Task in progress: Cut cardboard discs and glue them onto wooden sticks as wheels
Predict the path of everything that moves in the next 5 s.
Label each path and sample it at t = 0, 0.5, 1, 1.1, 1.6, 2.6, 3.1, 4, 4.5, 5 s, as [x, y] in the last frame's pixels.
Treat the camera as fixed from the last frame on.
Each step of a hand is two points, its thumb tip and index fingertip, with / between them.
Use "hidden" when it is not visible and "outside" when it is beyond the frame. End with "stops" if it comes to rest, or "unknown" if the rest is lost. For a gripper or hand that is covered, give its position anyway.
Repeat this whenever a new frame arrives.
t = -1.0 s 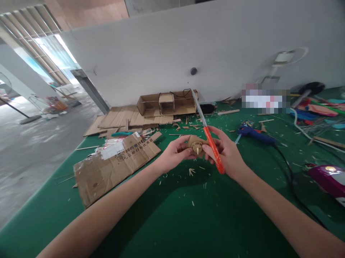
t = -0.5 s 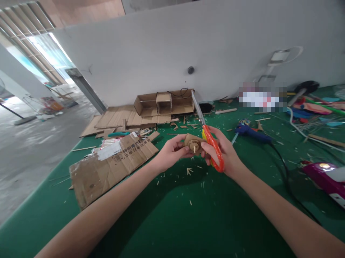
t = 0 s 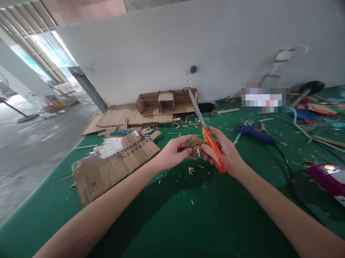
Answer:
left hand: [195, 150]/[202, 140] [194, 149]/[202, 139] [193, 150]/[201, 138] [193, 149]/[202, 137] [195, 150]/[198, 135] [195, 155]/[201, 145] [194, 155]/[201, 147] [191, 159]/[203, 149] [193, 153]/[197, 145] [195, 152]/[199, 145]
right hand: [200, 147]/[203, 129] [204, 140]/[204, 131] [201, 146]/[203, 131] [201, 146]/[204, 131] [202, 145]/[209, 127] [201, 148]/[207, 128] [202, 148]/[207, 128] [199, 153]/[201, 130] [198, 149]/[201, 131] [199, 148]/[202, 131]

